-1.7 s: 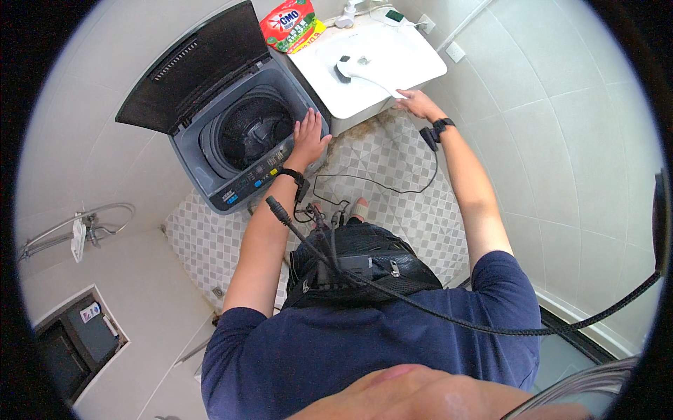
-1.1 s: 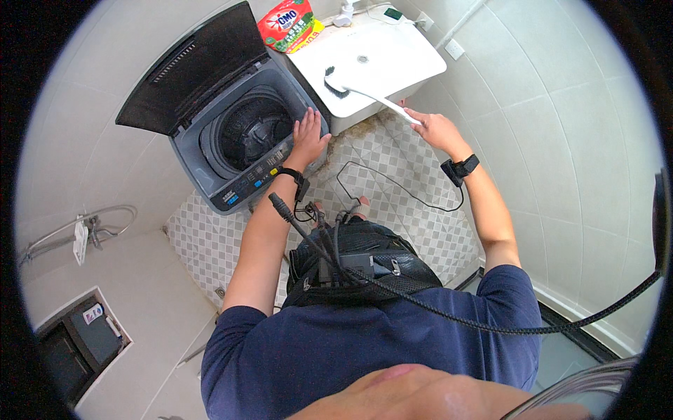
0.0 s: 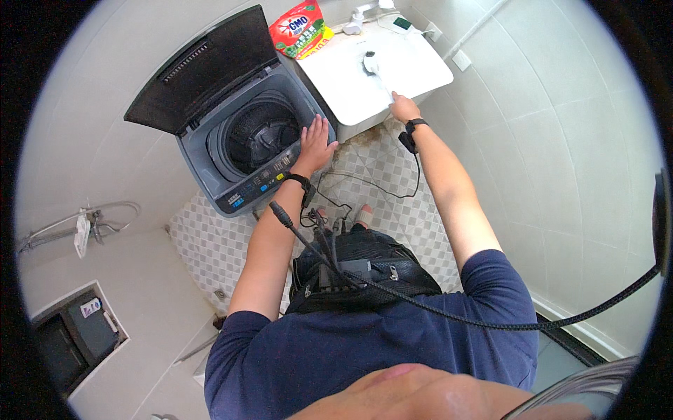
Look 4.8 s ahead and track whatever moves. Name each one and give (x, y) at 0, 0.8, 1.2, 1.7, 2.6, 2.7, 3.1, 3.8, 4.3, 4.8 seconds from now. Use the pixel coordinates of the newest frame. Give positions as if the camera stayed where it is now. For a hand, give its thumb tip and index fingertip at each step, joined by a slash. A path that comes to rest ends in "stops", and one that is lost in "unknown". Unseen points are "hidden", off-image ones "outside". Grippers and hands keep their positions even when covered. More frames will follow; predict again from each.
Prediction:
white long-handled scrub brush: (380, 78) (385, 112) (392, 92) (408, 84) (381, 91) (383, 92) (361, 81) (358, 81) (356, 80) (379, 91)
right hand: (391, 102)/(392, 93) (431, 143)/(423, 126) (433, 129)/(426, 112) (434, 110)/(431, 97) (414, 114)/(409, 103) (414, 112)/(406, 100) (381, 109)/(381, 94) (384, 109)/(374, 93) (381, 110)/(377, 93) (409, 112)/(400, 102)

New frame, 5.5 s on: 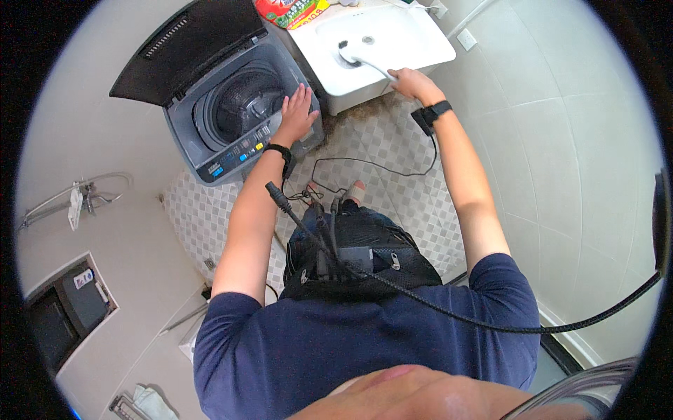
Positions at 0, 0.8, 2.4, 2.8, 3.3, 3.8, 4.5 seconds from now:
white long-handled scrub brush: (366, 62) (367, 55) (381, 69) (385, 68) (380, 62) (377, 63) (369, 67)
right hand: (393, 82)/(388, 75) (385, 75)/(381, 66) (394, 80)/(386, 67) (395, 83)/(392, 69) (411, 77)/(406, 65) (404, 80)/(401, 69) (387, 86)/(389, 73)

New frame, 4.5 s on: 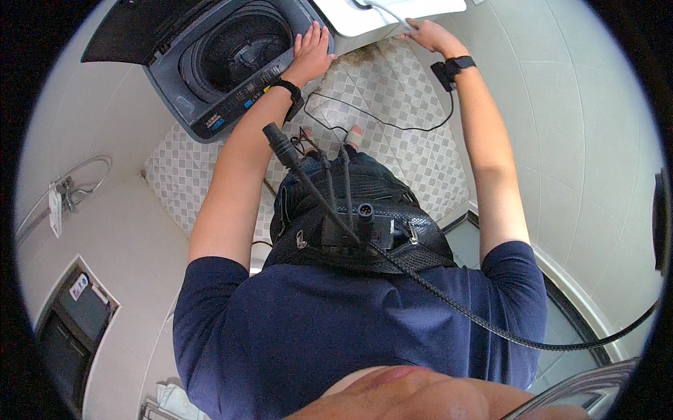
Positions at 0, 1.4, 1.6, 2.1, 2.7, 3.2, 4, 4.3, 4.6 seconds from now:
white long-handled scrub brush: (384, 9) (390, 8) (387, 5) (394, 4) (384, 3) outside (395, 7) (391, 3) outside
right hand: (404, 30)/(404, 16) (418, 31)/(409, 20) (418, 29)/(408, 18) (430, 25)/(419, 17) (415, 23)/(408, 15) (402, 27)/(397, 12) (429, 33)/(419, 21) (420, 26)/(416, 19) (401, 18)/(399, 13)

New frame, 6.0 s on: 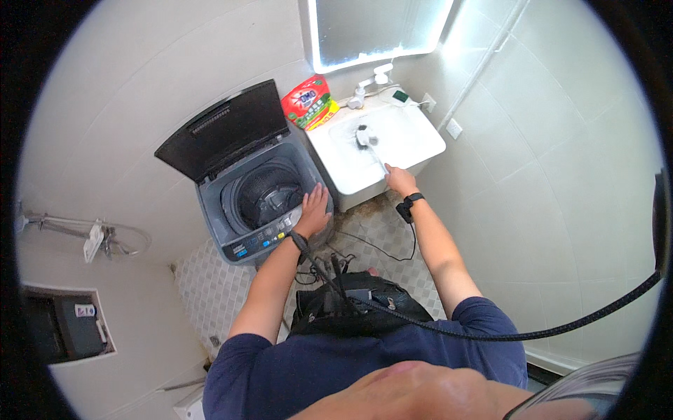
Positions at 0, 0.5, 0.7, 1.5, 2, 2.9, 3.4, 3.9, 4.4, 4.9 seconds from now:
right hand: (388, 176)/(386, 165) (394, 184)/(393, 170) (385, 179)/(385, 164) (392, 180)/(390, 168) (383, 191)/(384, 175) (391, 183)/(392, 173) (385, 181)/(386, 171) (384, 171)/(380, 166) (395, 179)/(392, 175) (390, 185)/(387, 181)

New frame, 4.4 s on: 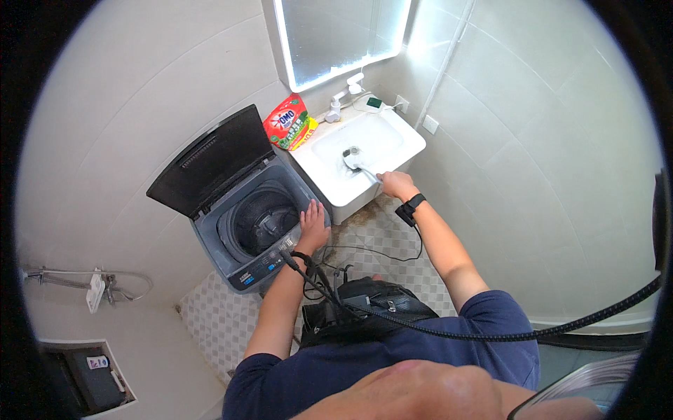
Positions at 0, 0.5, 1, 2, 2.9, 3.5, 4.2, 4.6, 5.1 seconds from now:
white long-handled scrub brush: (362, 169) (360, 170) (356, 160) (357, 172) (355, 166) (346, 168) (351, 168) (353, 174) (373, 154)
right hand: (384, 182)/(381, 180) (381, 189)/(377, 186) (373, 181)/(372, 179) (378, 195)/(375, 190) (372, 193)/(367, 184) (364, 193)/(363, 177) (369, 194)/(365, 179) (377, 195)/(370, 184) (397, 177)/(392, 164)

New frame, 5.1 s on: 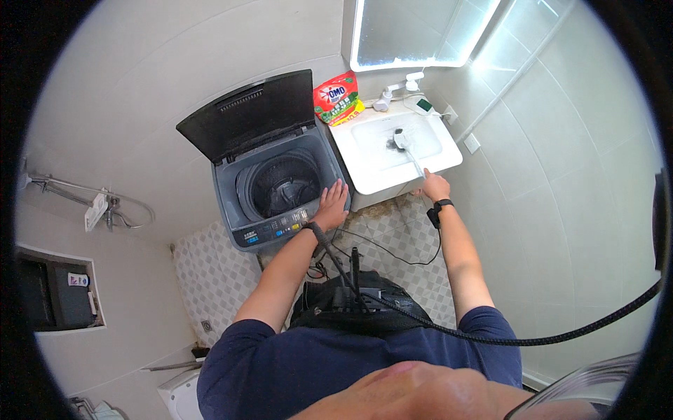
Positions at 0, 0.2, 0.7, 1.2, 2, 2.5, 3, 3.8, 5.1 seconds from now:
white long-handled scrub brush: (410, 153) (423, 151) (400, 158) (390, 153) (399, 152) (373, 152) (384, 146) (372, 152) (377, 162)
right hand: (426, 183)/(425, 169) (436, 184)/(437, 168) (412, 185)/(409, 175) (404, 181)/(401, 167) (404, 169)/(408, 166) (382, 177)/(384, 171) (385, 163)/(391, 161) (383, 184)/(388, 173) (398, 196)/(397, 182)

